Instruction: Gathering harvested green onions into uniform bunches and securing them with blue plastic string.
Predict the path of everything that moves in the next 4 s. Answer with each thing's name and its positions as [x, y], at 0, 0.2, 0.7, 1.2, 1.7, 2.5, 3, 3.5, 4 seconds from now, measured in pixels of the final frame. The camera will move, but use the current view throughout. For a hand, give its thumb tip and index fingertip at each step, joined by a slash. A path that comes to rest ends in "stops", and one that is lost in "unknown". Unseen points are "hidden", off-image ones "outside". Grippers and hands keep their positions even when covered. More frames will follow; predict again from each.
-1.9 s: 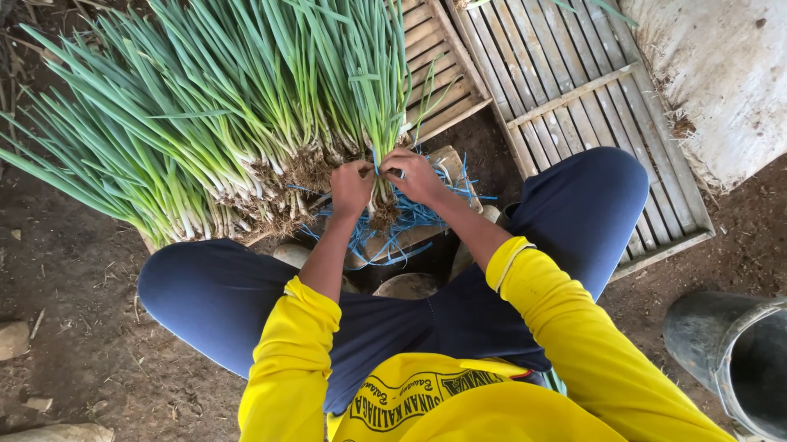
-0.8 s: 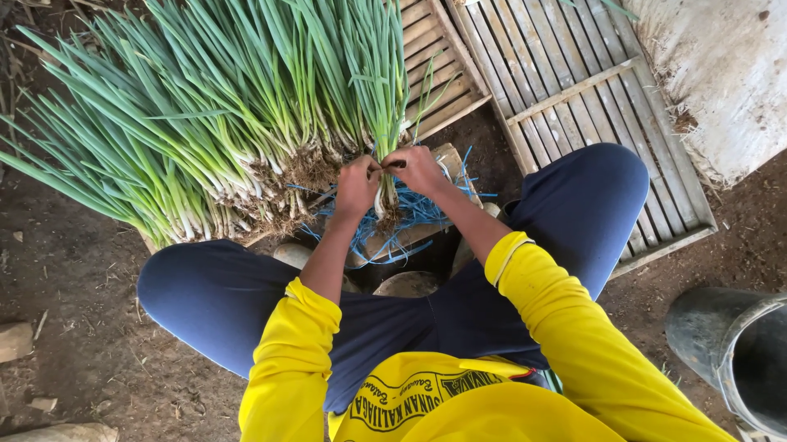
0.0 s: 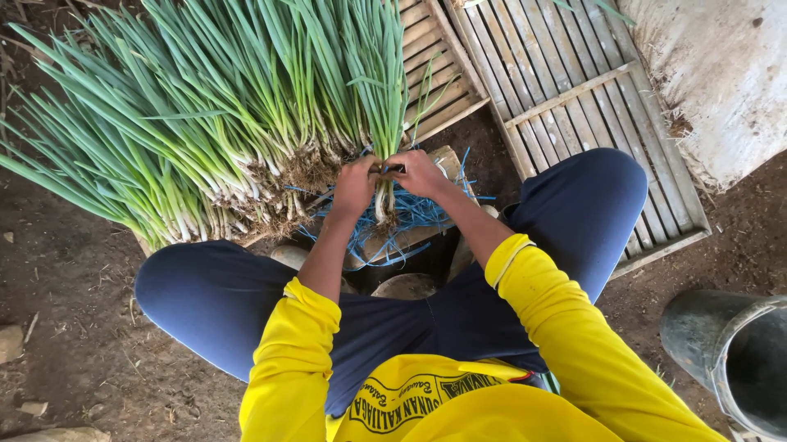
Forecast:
bunch of green onions: [382, 108] [383, 108] [382, 110] [379, 110] [379, 110] [382, 117] [388, 123] stops
blue plastic string: [382, 172] [383, 172] [385, 170] [381, 174] [381, 173] [382, 180] [387, 191] stops
left hand: [375, 171]/[380, 161] [374, 171]/[380, 167] [375, 172]/[379, 170] [369, 172]/[374, 169] [372, 170]/[376, 168] [372, 176]/[379, 176] [376, 193]/[378, 193] [373, 195]/[370, 203] [373, 189]/[373, 192]
right hand: [385, 173]/[383, 169] [383, 173]/[382, 167] [383, 171]/[382, 164] [383, 171]/[379, 166] [384, 172]/[385, 170] [386, 177]/[383, 177] [395, 190]/[394, 190] stops

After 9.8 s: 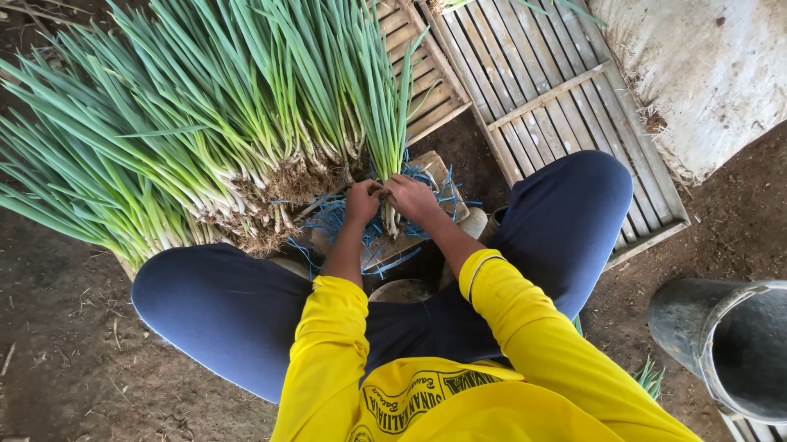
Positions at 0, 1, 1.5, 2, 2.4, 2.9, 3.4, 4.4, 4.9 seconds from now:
bunch of green onions: [385, 125] [386, 124] [386, 124] [377, 124] [357, 130] [413, 108] [525, 28] outside outside
blue plastic string: [386, 192] [387, 194] [387, 195] hidden hidden hidden [458, 64] outside outside
left hand: [379, 190]/[383, 189] [372, 191]/[375, 191] [371, 190]/[374, 191] [391, 179]/[366, 181] [374, 183]/[348, 173] [405, 193]/[386, 161] [383, 124]/[380, 88] [373, 127]/[371, 113] [369, 132]/[368, 116]
right hand: [389, 193]/[391, 192] [391, 198]/[396, 195] [395, 197]/[396, 194] [393, 180]/[391, 177] [395, 159]/[394, 159] [384, 139]/[395, 128] [496, 23]/[499, 30] outside outside

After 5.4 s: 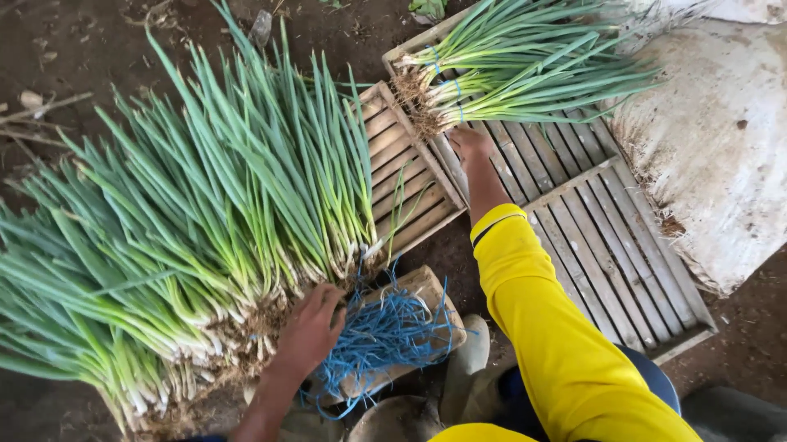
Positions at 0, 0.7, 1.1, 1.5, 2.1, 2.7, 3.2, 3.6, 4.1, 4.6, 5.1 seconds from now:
blue plastic string: hidden hidden hidden hidden hidden [307, 398] [242, 370] [180, 366] [224, 357] [232, 360] hidden
blue plastic string: hidden hidden hidden hidden hidden hidden hidden hidden hidden [338, 365] [323, 346]
left hand: [346, 310]/[344, 290] [328, 362]/[326, 326] [317, 384]/[316, 348] [303, 391]/[301, 353] [300, 367]/[304, 339] [308, 389]/[317, 370] [238, 373]/[254, 357] [194, 369]/[206, 352] [236, 370]/[252, 356] [243, 380]/[257, 371] [316, 424]/[309, 396]
right hand: [459, 133]/[457, 126] [365, 306]/[364, 304] [357, 378]/[357, 374] [363, 384]/[366, 377] [344, 385]/[360, 392] [296, 403]/[301, 386] [295, 419]/[290, 409] [317, 405]/[312, 399] [376, 364]/[374, 361] [342, 380]/[330, 361] [320, 360]/[323, 343]

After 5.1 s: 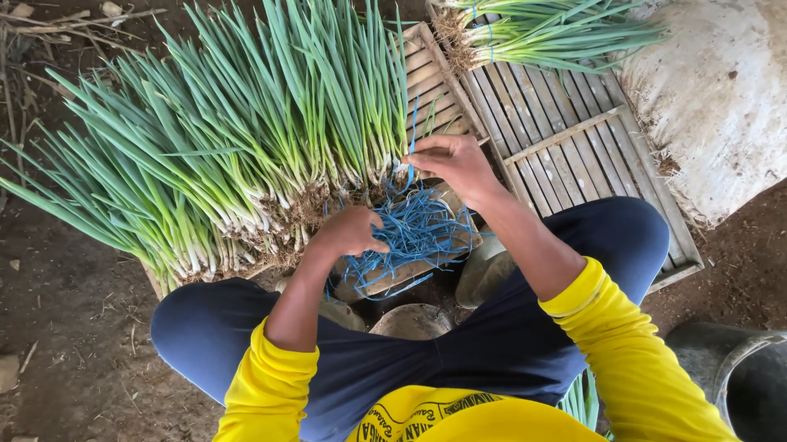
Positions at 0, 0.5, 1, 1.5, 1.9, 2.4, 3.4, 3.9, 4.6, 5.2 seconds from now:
blue plastic string: [411, 153] [397, 172] [398, 172] [397, 176] [399, 167] [407, 178] [408, 176] [402, 174] [393, 178] [399, 175]
left hand: [382, 241]/[375, 227] [394, 190]/[398, 189] [393, 188]/[400, 189] [394, 191]/[401, 191] [394, 189]/[402, 188] [402, 198]/[410, 201] [402, 194]/[407, 184] [394, 192]/[396, 184] [384, 184]/[389, 179] [391, 190]/[394, 185]
right hand: [409, 161]/[409, 156] [393, 175]/[395, 165] [396, 175]/[397, 172] [400, 172]/[398, 169] [400, 177]/[396, 177] [406, 164]/[402, 162] [406, 159]/[402, 157] [407, 155]/[402, 150] [395, 179]/[393, 175] [400, 176]/[398, 176]

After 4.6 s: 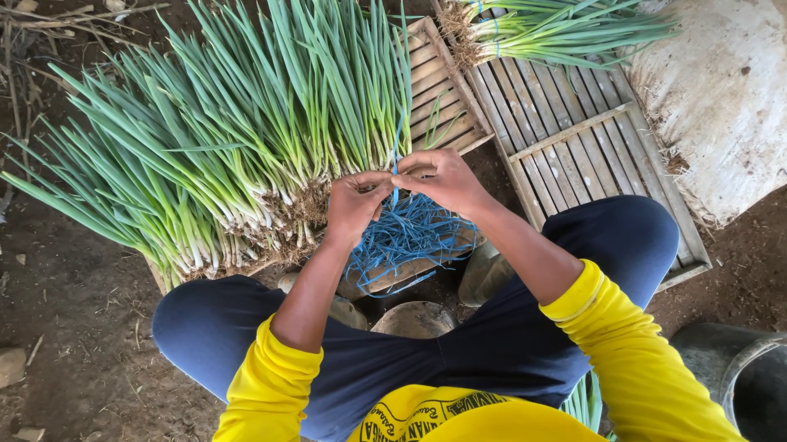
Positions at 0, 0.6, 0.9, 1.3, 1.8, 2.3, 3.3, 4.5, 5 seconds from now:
blue plastic string: [395, 176] [401, 173] [408, 169] [434, 148] [456, 138] [469, 150] [468, 129] [443, 98] [440, 98]
handful of loose green onions: hidden hidden hidden hidden hidden [298, 125] [302, 108] [302, 131] [267, 120]
left hand: [386, 182]/[391, 177] [393, 188]/[396, 183] [403, 194]/[404, 188] [407, 202]/[412, 196] [418, 214]/[417, 211] [388, 226]/[387, 227] [318, 169]/[288, 169] [344, 201]/[311, 178] [306, 163]/[264, 157]
right hand: [396, 177]/[395, 173] [401, 174]/[399, 174] [412, 158]/[406, 162] [447, 112]/[444, 113] [482, 92]/[480, 92] [485, 90]/[489, 91] [467, 105]/[467, 105] [440, 116]/[442, 115] [438, 118]/[441, 116]

